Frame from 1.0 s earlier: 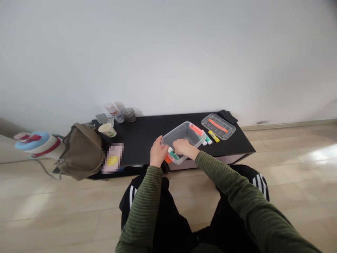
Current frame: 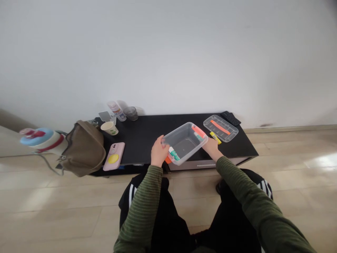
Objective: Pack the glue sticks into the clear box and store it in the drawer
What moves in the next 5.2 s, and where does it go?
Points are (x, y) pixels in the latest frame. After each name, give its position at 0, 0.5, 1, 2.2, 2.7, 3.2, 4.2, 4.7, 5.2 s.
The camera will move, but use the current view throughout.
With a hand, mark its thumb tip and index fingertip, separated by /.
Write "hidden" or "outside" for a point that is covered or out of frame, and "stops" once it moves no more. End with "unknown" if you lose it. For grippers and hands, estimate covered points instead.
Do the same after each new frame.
green and white glue stick: (203, 128) (203, 121) (178, 139) (180, 148) stops
green and white glue stick: (208, 137) (208, 137) (208, 137) (208, 137) (210, 143) (200, 129) (183, 148) (186, 145) (186, 145)
right hand: (201, 141)/(202, 143) (203, 129)/(204, 130) (180, 146)/(184, 143) (210, 137)/(208, 133) (210, 144)/(210, 142) (203, 136)/(202, 131) (189, 147)/(186, 147) (216, 134)/(214, 130) (214, 140)/(216, 138)

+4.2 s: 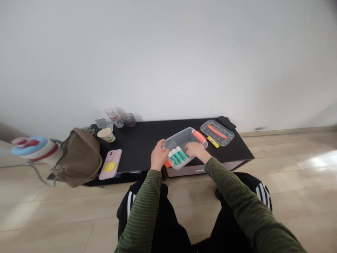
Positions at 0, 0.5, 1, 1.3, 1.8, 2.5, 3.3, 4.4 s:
clear plastic box with orange latches: (184, 148) (184, 146) (185, 146) (186, 147) (186, 147) (188, 147) (189, 145) (192, 145)
clear lid with orange handle: (217, 132) (217, 132) (217, 132) (217, 132) (217, 132) (217, 132) (218, 131) (205, 129)
yellow glue stick: (213, 142) (213, 142) (212, 140) (213, 140) (194, 134) (190, 151) (195, 147) (195, 147)
left hand: (166, 150)/(164, 140) (166, 148)/(165, 139) (167, 146)/(166, 137) (168, 146)/(168, 136) (170, 145)/(170, 135) (170, 145)/(171, 135) (174, 139)/(171, 135) (173, 134)/(174, 137)
right hand: (188, 152)/(185, 152) (213, 138)/(211, 134) (212, 145)/(214, 142) (215, 144)/(215, 143) (197, 140)/(196, 137) (195, 154)/(194, 152) (223, 144)/(221, 142) (227, 126)/(224, 130)

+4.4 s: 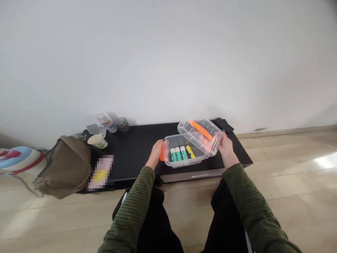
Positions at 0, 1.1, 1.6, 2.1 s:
clear lid with orange handle: (200, 133) (186, 146) stops
left hand: (165, 140)/(167, 142) (168, 144)/(168, 141) (169, 147)/(171, 147) (170, 148)/(170, 146)
right hand: (222, 129)/(220, 133) (199, 133)/(198, 133) (202, 142)/(203, 140) (202, 145)/(203, 139)

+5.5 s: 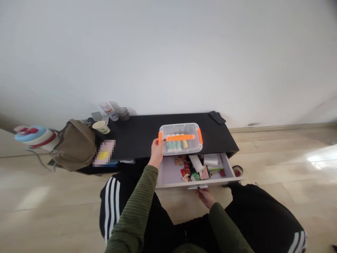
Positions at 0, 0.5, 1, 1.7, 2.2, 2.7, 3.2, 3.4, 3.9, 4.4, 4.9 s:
clear plastic box with orange latches: (181, 141) (186, 174) (179, 172) (175, 165) stops
clear lid with orange handle: (181, 138) (186, 171) (178, 169) (174, 161) stops
pale drawer with metal handle: hidden (199, 190) (198, 190) (194, 179) (192, 161) (191, 159) (191, 159) (191, 159) (191, 159) (192, 162) (194, 172)
left hand: (166, 139)/(162, 139) (170, 172)/(165, 173) (169, 168)/(165, 169) (172, 178)/(177, 177) (173, 187)/(179, 183) (179, 187)/(183, 188) (166, 152)/(166, 135) (162, 154)/(162, 137) (122, 163)/(120, 160) (123, 160)/(121, 156) (132, 158)/(131, 155)

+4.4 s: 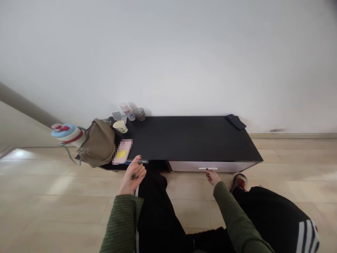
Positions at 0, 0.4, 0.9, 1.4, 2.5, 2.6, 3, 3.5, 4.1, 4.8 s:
clear plastic box with orange latches: (190, 170) (190, 170) (191, 181) (221, 175) (197, 139) (196, 138) (194, 139) (194, 139) (192, 136) (185, 131)
clear lid with orange handle: (190, 166) (190, 166) (191, 180) (220, 172) (197, 135) (196, 134) (194, 135) (195, 136) (208, 126) (221, 128)
pale drawer with metal handle: (208, 168) (212, 181) (214, 200) (212, 194) (206, 167) stops
left hand: (142, 163)/(140, 159) (150, 161)/(148, 158) (186, 218)/(188, 215) (191, 197)/(190, 203) (176, 131)/(177, 137) (175, 130)/(175, 136) (173, 132)/(174, 137) (175, 129)/(177, 138) (171, 129)/(174, 138) (166, 131)/(170, 134)
right hand: (204, 168)/(208, 171) (200, 179)/(202, 182) (205, 183)/(209, 182) (230, 172)/(234, 168) (214, 140)/(213, 138) (216, 140)/(213, 138) (215, 136)/(213, 139) (212, 134)/(209, 131) (226, 125)/(233, 117) (232, 132)/(238, 132)

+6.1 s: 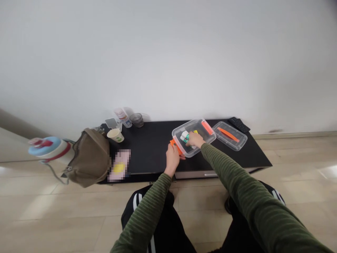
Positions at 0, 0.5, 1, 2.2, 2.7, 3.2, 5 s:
clear plastic box with orange latches: (193, 137) (182, 136) stops
green and white glue stick: (185, 139) (202, 142) (207, 151) (212, 147) (210, 148) (209, 148) hidden
green and white glue stick: (187, 137) (209, 143) (209, 154) (226, 139) (213, 143) (212, 143) (214, 146)
green and white glue stick: (189, 135) (202, 138) (203, 151) (228, 140) (214, 142) (213, 139) (216, 142)
yellow glue stick: (196, 133) (196, 133) (196, 133) (196, 133) (196, 133) (196, 133) (175, 136)
left hand: (176, 144)/(177, 145) (166, 139)/(165, 134) (202, 152)/(203, 149) (206, 146)/(205, 147) (208, 154)/(205, 148) (209, 157)/(204, 144) unknown
right hand: (186, 146)/(189, 135) (201, 149)/(201, 135) (203, 161)/(200, 149) (221, 148)/(222, 142) (211, 148)/(216, 143) (209, 141)/(214, 136) (174, 142)/(172, 140)

